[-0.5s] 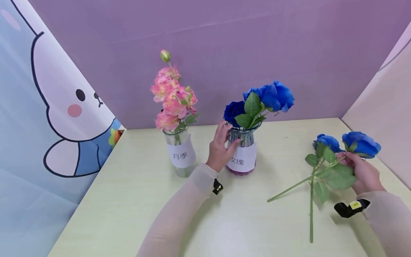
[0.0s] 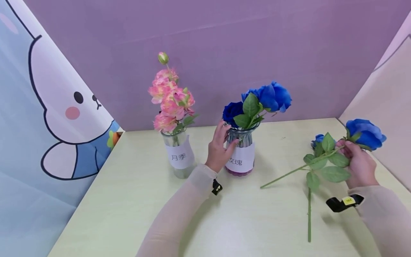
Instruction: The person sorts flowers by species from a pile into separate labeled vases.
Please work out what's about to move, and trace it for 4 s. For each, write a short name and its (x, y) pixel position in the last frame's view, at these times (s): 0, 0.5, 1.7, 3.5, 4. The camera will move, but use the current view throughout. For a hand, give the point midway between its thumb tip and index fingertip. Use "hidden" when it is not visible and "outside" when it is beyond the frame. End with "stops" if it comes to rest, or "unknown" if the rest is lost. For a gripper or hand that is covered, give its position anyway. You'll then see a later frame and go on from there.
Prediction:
blue artificial rose with broad leaves: hidden (353, 136) (345, 112) hidden (394, 39)

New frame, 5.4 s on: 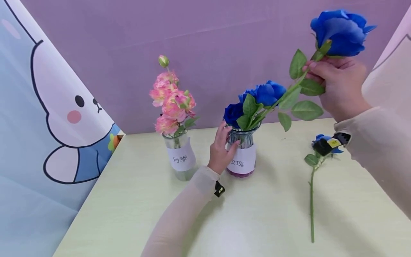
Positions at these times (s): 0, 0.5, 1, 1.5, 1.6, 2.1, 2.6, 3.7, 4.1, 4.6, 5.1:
blue artificial rose with broad leaves: hidden (321, 47) (317, 56) (309, 63) (308, 63) (299, 66) (295, 69) (271, 82) (265, 86) (258, 92) (249, 97)

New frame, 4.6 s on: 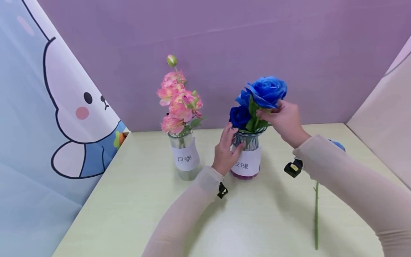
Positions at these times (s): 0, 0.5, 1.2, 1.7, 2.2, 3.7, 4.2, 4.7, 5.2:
blue artificial rose with broad leaves: (266, 94) (257, 99) (262, 98) (259, 97) (263, 98) stops
long-stemmed blue artificial rose: (317, 189) (317, 189) (317, 189) (317, 189) (317, 189) (317, 189) (332, 151) (333, 153) (333, 155)
right hand: (257, 108) (255, 115) (256, 112) (255, 114) (283, 119) (324, 146) (325, 155) unknown

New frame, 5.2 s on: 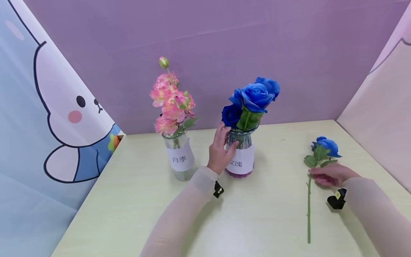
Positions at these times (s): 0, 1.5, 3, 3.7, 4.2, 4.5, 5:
long-stemmed blue artificial rose: (322, 151) (316, 138) (391, 120) (380, 93) (380, 61) (376, 52) (369, 41)
right hand: (309, 174) (294, 160) (330, 129) (353, 98) (352, 70) (346, 62) (336, 57)

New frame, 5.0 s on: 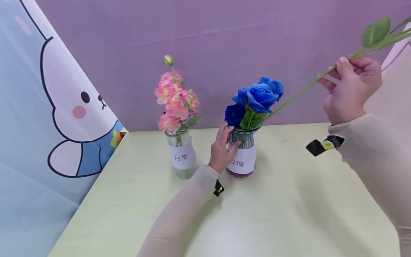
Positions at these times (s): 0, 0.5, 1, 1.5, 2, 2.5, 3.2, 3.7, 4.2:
long-stemmed blue artificial rose: (380, 42) (363, 42) (382, 22) (374, 25) (355, 35) (335, 46) (313, 59) (304, 65) (294, 70)
right hand: (343, 59) (326, 62) (310, 68) (298, 77) (286, 86) (276, 94) (267, 104) (260, 111) (257, 115)

